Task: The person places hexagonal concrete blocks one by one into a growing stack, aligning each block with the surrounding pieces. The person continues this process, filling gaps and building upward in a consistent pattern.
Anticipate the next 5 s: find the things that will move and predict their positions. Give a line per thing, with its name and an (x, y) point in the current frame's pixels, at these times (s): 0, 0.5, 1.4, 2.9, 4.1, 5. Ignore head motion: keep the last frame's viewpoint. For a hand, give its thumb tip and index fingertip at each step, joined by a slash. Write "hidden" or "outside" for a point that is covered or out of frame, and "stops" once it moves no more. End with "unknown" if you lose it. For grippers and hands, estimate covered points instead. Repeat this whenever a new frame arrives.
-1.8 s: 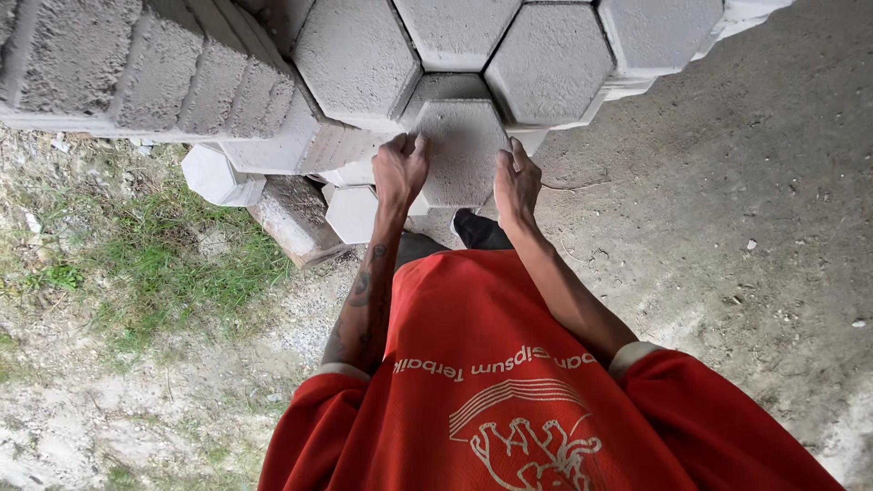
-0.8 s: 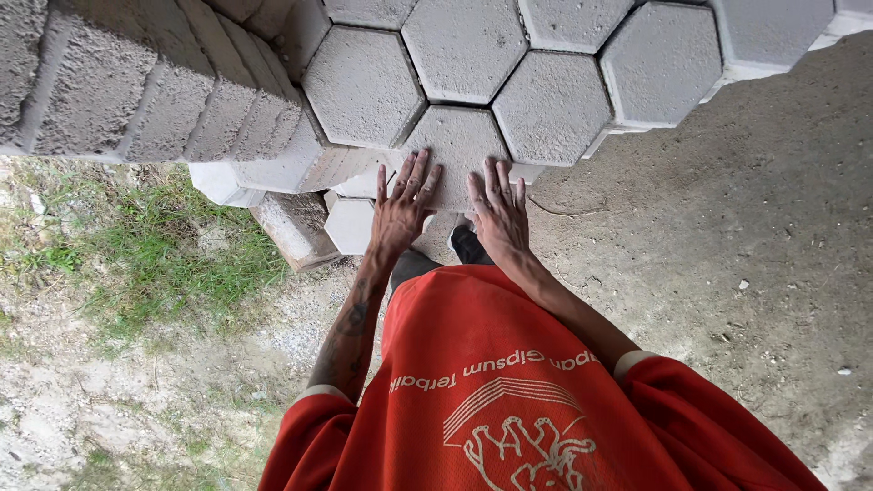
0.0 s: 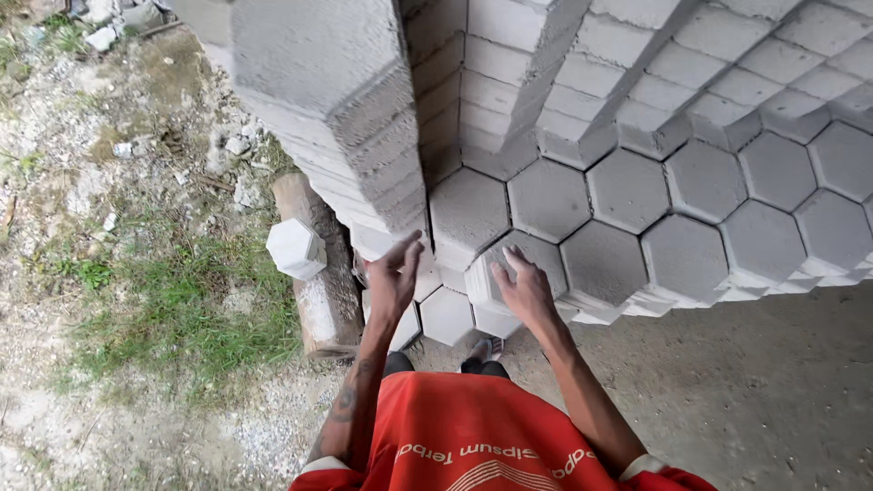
gray hexagonal concrete block: (316, 48) (333, 48) (367, 302) (437, 307) (447, 288) (447, 288)
gray hexagonal concrete block: hidden hidden (345, 114) (345, 114) (345, 114) (335, 144)
left hand: (422, 252)/(423, 236) (180, 53)/(206, 46) (276, 323)/(271, 286) (414, 316)/(430, 304) (365, 305)/(366, 299) (237, 190)/(250, 157)
right hand: (494, 271)/(504, 253) (339, 49)/(383, 43) (389, 327)/(409, 312) (428, 327)/(447, 304) (422, 332)/(433, 326) (278, 233)/(358, 153)

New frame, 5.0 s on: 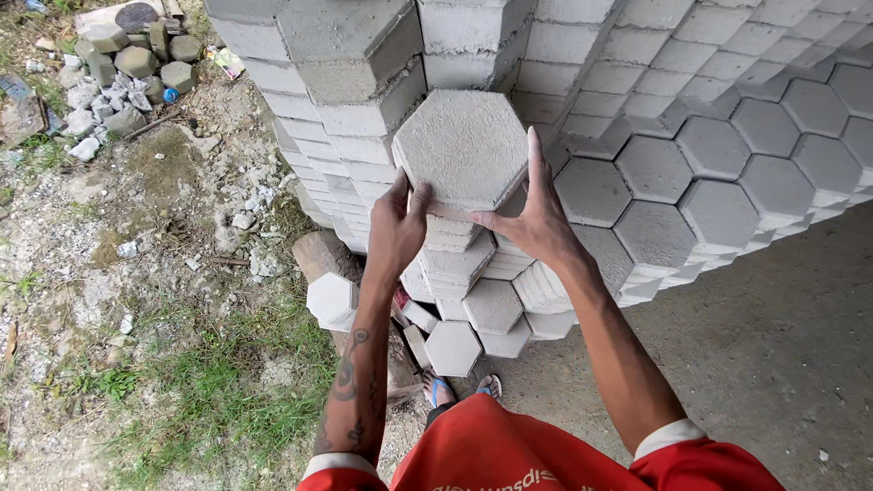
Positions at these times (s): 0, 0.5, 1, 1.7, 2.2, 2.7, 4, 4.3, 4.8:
gray hexagonal concrete block: (461, 147) (459, 138) (516, 290) (495, 318) (494, 311) (495, 305) stops
gray hexagonal concrete block: hidden hidden hidden hidden hidden hidden (459, 158) (461, 174) (486, 214)
left hand: (432, 188)/(416, 164) (425, 147)/(418, 153) (495, 307)/(465, 275) (491, 320)/(469, 305) (485, 340)/(489, 309) (481, 314)/(490, 297) (432, 184)/(420, 180) (426, 187)/(383, 172) (447, 245)/(425, 217)
right hand: (471, 221)/(534, 132) (514, 150)/(535, 138) (572, 301)/(584, 281) (527, 316)/(526, 307) (503, 333)/(510, 309) (513, 330)/(506, 304) (498, 172)/(516, 170) (511, 186)/(523, 182) (525, 238)/(538, 214)

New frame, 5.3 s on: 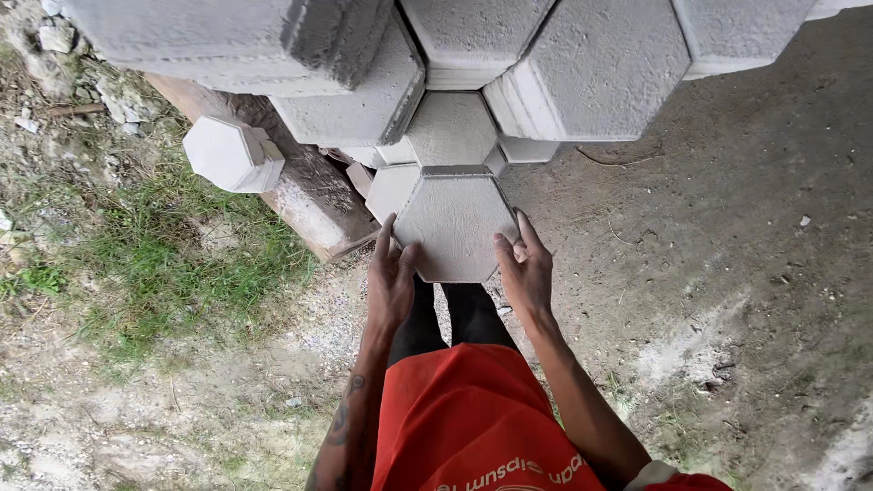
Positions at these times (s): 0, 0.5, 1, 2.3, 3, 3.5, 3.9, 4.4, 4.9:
gray hexagonal concrete block: (454, 226) (456, 158) (454, 160) (455, 114) (455, 114) (455, 114) (455, 114) hidden hidden
gray hexagonal concrete block: (191, 25) hidden hidden outside (424, 216) (462, 179) (462, 157) (458, 137) (456, 131)
left hand: (410, 255)/(393, 225) (434, 174)/(408, 151) (440, 201)/(447, 173) outside (369, 285)/(299, 241) (429, 206)/(400, 182) (464, 215)/(417, 170) (444, 196)/(444, 167) (386, 192)/(377, 166)
right hand: (497, 238)/(516, 213) (491, 162)/(506, 144) (471, 209)/(468, 171) outside (507, 252)/(537, 193) (501, 192)/(521, 173) (487, 196)/(520, 153) (488, 198)/(478, 162) (454, 171)/(464, 138)

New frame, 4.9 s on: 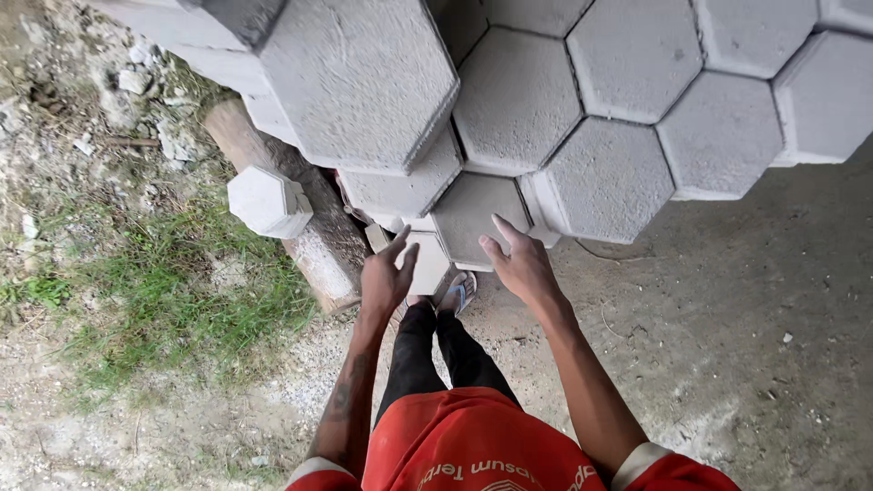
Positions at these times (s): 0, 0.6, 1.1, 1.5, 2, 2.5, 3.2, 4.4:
gray hexagonal concrete block: (357, 82) (368, 78) (440, 215) (487, 277) (491, 257) (494, 248) (487, 229) hidden
gray hexagonal concrete block: hidden hidden (372, 136) (372, 136) (372, 136) (372, 136) (372, 136) (478, 257)
left hand: (421, 255)/(416, 233) (305, 106)/(281, 84) (365, 268)/(330, 227) (452, 300)/(427, 276) (473, 288)/(435, 257) (473, 304)/(481, 271) (401, 246)/(406, 239) (420, 281)/(401, 243)
right hand: (481, 247)/(491, 222) (405, 106)/(422, 116) (499, 263)/(532, 228) (532, 302)/(548, 282) (530, 281)/(552, 264) (505, 309)/(515, 269) (485, 245)/(494, 215) (526, 286)/(557, 255)

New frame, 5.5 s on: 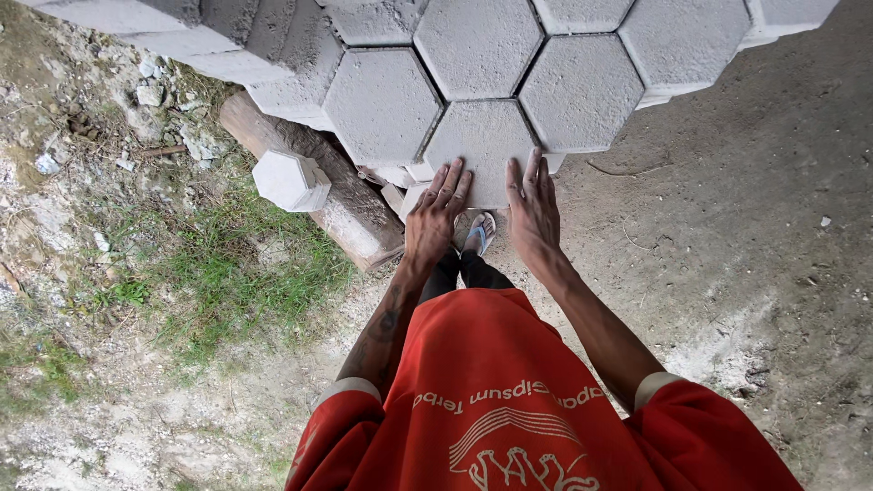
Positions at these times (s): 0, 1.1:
left hand: (468, 212)/(475, 177) outside
right hand: (509, 210)/(510, 165) outside

